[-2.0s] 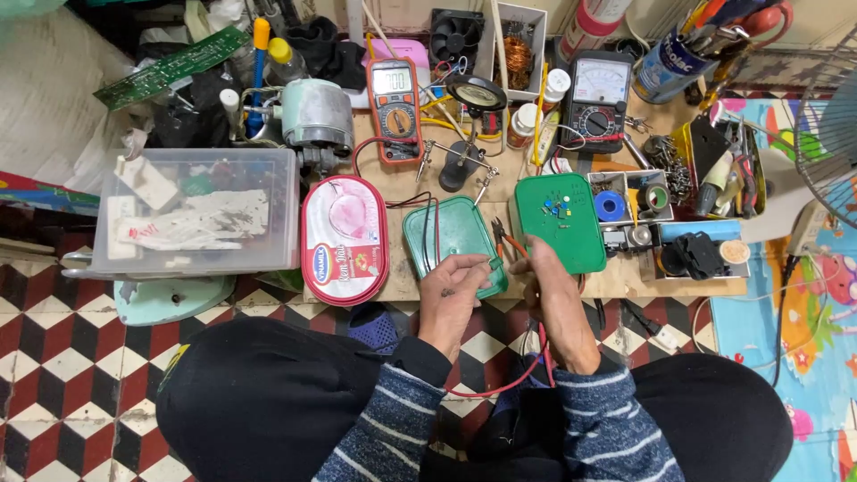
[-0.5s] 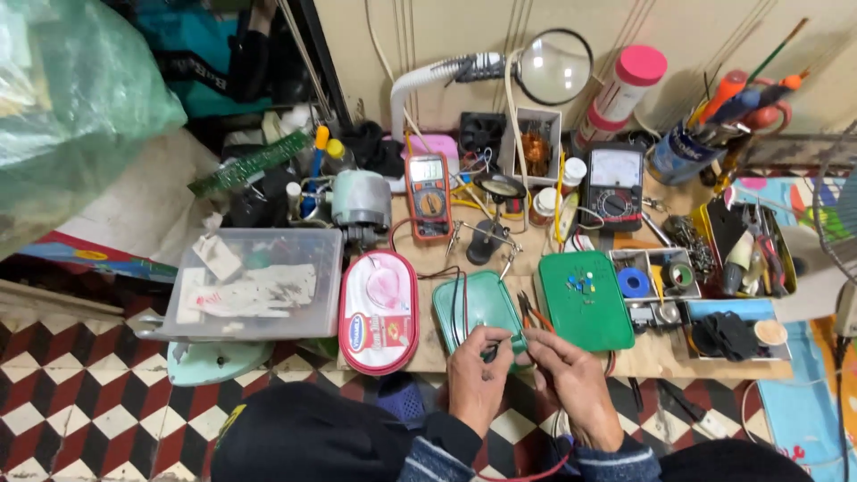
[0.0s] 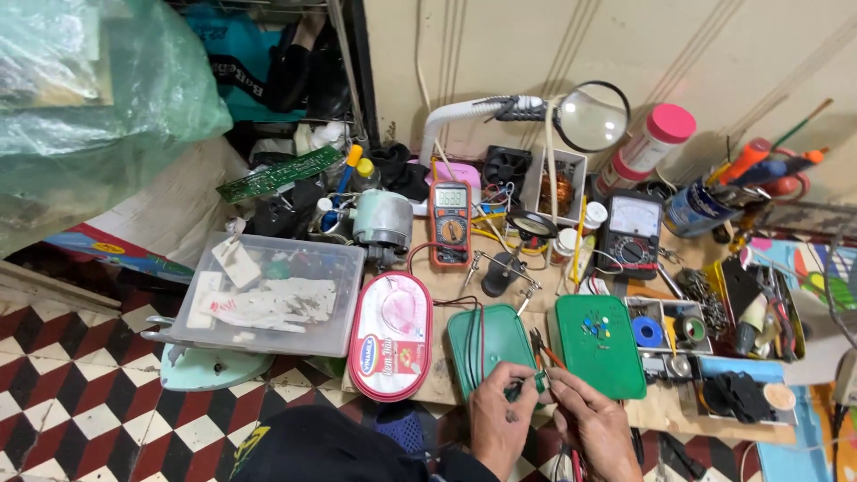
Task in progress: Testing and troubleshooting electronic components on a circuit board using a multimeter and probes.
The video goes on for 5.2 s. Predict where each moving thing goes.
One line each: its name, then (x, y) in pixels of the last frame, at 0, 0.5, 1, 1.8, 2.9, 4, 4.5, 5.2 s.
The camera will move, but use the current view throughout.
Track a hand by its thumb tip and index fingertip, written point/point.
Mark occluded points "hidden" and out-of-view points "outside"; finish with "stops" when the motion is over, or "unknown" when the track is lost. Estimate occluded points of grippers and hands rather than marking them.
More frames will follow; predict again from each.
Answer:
helping-hands magnifier stand: (516, 253) (516, 253) (516, 253) (516, 253) (516, 253) (516, 253) (516, 253) (513, 271)
red multimeter probe: (562, 408) (523, 380) (534, 383) (531, 384) (529, 383) (549, 384) (559, 349) (564, 283)
black multimeter probe: (514, 390) (475, 374) (488, 375) (486, 375) (485, 373) (497, 377) (494, 355) (484, 304)
small green capacitor: (541, 382) (500, 363) (513, 365) (511, 367) (509, 365) hidden hidden hidden
left hand: (529, 381)/(531, 379) (485, 366)/(490, 358) (496, 368)/(501, 362) (498, 366)/(501, 362) (498, 367)/(501, 361) (519, 365)/(524, 357) (523, 340)/(523, 346) (508, 281)/(505, 284)
right hand: (556, 383)/(547, 372) (514, 365)/(508, 354) (525, 368)/(518, 356) (523, 367)/(516, 356) (522, 369)/(515, 358) (522, 367)/(538, 381) (533, 336)/(529, 345) (535, 267)/(544, 274)

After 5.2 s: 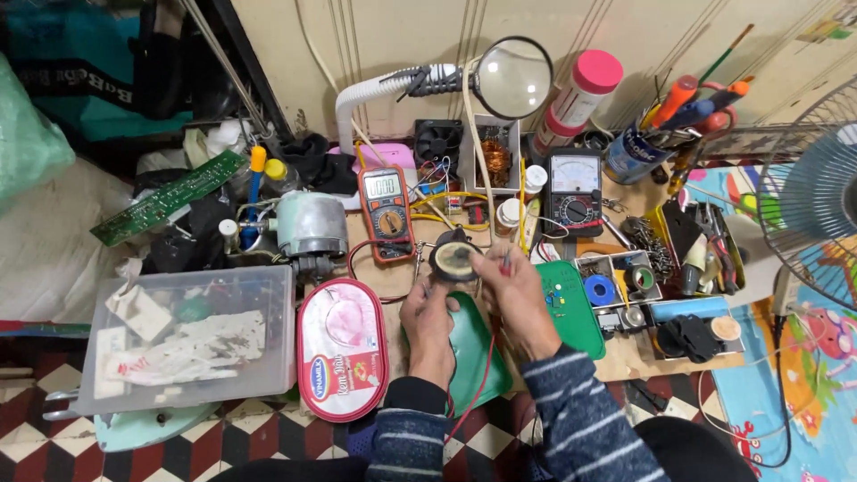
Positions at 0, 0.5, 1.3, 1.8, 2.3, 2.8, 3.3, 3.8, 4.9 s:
red multimeter probe: (505, 266) (499, 295) (525, 318) (485, 347) (479, 350) (476, 350) (475, 350) (474, 350) (512, 271)
black multimeter probe: (428, 300) (426, 314) (431, 320) stops
left hand: (449, 271)/(448, 275) (447, 289)/(449, 291) (452, 294)/(449, 290) (451, 292)/(448, 290) (453, 295)/(448, 285) (453, 295)/(445, 285) (450, 295)/(446, 289) stops
right hand: (473, 255)/(484, 260) (474, 283)/(482, 282) (510, 305)/(499, 307) (476, 343)/(472, 337) (473, 348)/(468, 338) (471, 350)/(467, 339) (472, 351)/(466, 337) (471, 351)/(466, 336) (503, 266)/(492, 243)

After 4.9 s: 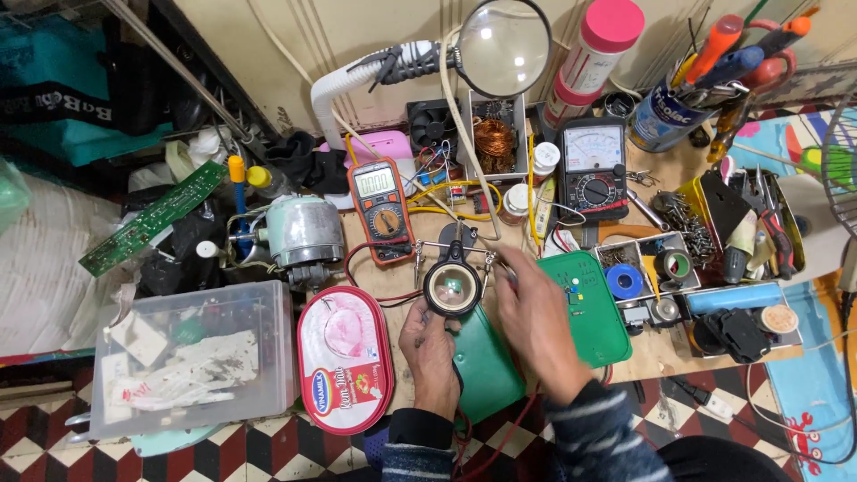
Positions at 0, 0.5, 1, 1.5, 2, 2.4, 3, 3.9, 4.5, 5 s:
helping-hands magnifier stand: (453, 272) (441, 276) (439, 248) (418, 331) (418, 348) (416, 344) (415, 348) stops
red multimeter probe: (513, 277) (491, 254) (508, 254) (486, 390) (478, 413) stops
black multimeter probe: (424, 332) (406, 331) (355, 327) (355, 374) (366, 379) (371, 373) stops
small green capacitor: (454, 287) (430, 287) (378, 279) hidden hidden hidden (411, 304) stops
left hand: (445, 297)/(440, 295) (422, 299)/(425, 297) (366, 291)/(369, 287) (372, 323)/(374, 310) (392, 327)/(386, 318) (400, 331)/(389, 318) stops
right hand: (502, 272)/(489, 245) (480, 271)/(474, 257) (462, 270)/(472, 242) (444, 379)/(461, 357) (438, 394)/(454, 374) (433, 386)/(450, 366) (432, 393)/(448, 374) stops

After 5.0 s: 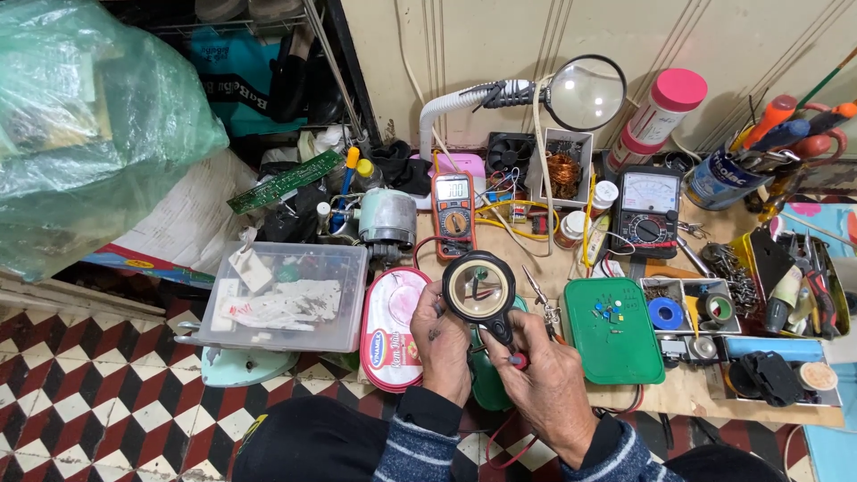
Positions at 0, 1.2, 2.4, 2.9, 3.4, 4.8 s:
helping-hands magnifier stand: (481, 303) (481, 304) (554, 208) (509, 244) stops
red multimeter probe: (518, 359) (518, 359) (598, 248) (551, 263) (572, 247) (646, 314)
black multimeter probe: (437, 320) (436, 321) (393, 310) (411, 313) (459, 350) (494, 406)
small green capacitor: (481, 274) (475, 280) (421, 271) (439, 284) hidden hidden
left hand: (471, 292)/(460, 281) (470, 292)/(460, 284) (413, 279)/(409, 276) (428, 287)/(430, 274) (473, 338)/(479, 328) (490, 380)/(509, 381)
right hand: (487, 342)/(503, 326) (487, 342)/(501, 326) (576, 231)/(584, 205) (531, 252)/(532, 236) (556, 242)/(557, 214) (625, 301)/(632, 312)

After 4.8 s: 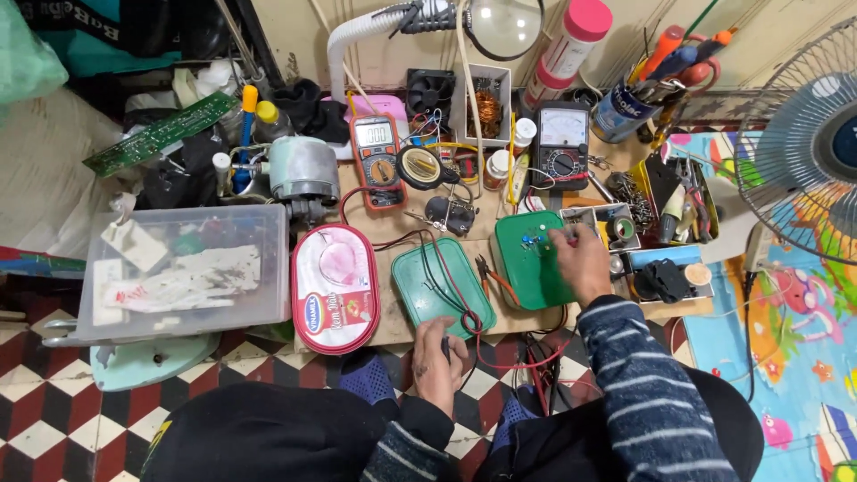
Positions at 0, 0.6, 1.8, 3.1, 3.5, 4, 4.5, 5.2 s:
red multimeter probe: (570, 241) (502, 302) (494, 304) (477, 325) (479, 327) (478, 327) (476, 327) (458, 317)
black multimeter probe: (445, 348) (423, 329) (419, 335) (422, 332) (423, 334) (423, 333) (422, 336) (415, 332)
small green capacitor: hidden (461, 297) (454, 314) (448, 306) (449, 308) (449, 308) (450, 310) (437, 301)
left hand: (438, 324)/(456, 321) (447, 308)/(448, 296) (449, 312)/(447, 309) (443, 316)/(441, 312) (443, 320)/(444, 317) (442, 321)/(442, 316) (443, 323)/(442, 318) (432, 312)/(436, 311)
right hand: (552, 231)/(558, 241) (470, 288)/(466, 295) (491, 280)/(468, 280) (462, 314)/(453, 307) (461, 317)/(456, 310) (462, 317)/(456, 310) (459, 317)/(454, 311) (448, 306)/(441, 304)

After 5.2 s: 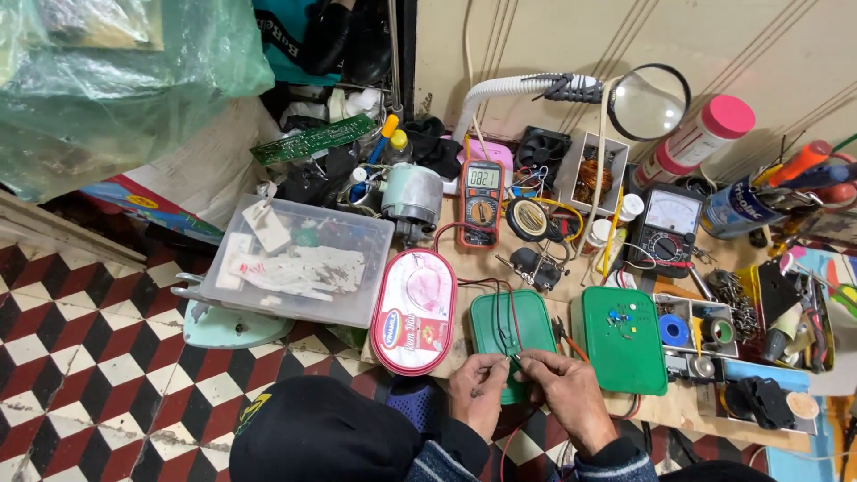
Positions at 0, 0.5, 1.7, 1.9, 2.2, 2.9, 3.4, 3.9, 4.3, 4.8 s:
red multimeter probe: (532, 375) (539, 377) (555, 393) (581, 371) (663, 362) (631, 324) (629, 320) (634, 320) (611, 376) (587, 369)
black multimeter probe: (482, 376) (486, 376) (474, 349) (470, 353) (493, 370) (500, 382) (500, 383) (501, 382) (527, 394) (519, 392)
small green capacitor: (512, 352) (518, 359) hidden hidden (487, 327) stops
small blue capacitor: hidden hidden hidden hidden hidden hidden hidden (631, 311) (576, 363) (553, 370)
left hand: (505, 361)/(507, 361) (506, 363)/(506, 365) (482, 342)/(486, 335) (488, 347)/(486, 338) (521, 358)/(518, 352) (523, 366)/(523, 369) (523, 366)/(521, 367) (523, 365)/(525, 367) (552, 371)/(556, 368) (541, 382)/(541, 372)
right hand: (525, 360)/(516, 356) (526, 366)/(522, 359) (542, 377)/(533, 378) (569, 372)/(563, 377) (640, 353)/(641, 348) (621, 318)/(627, 311) (617, 316)/(624, 319) (626, 314)/(627, 326) (581, 356)/(579, 367) (561, 368)/(556, 371)

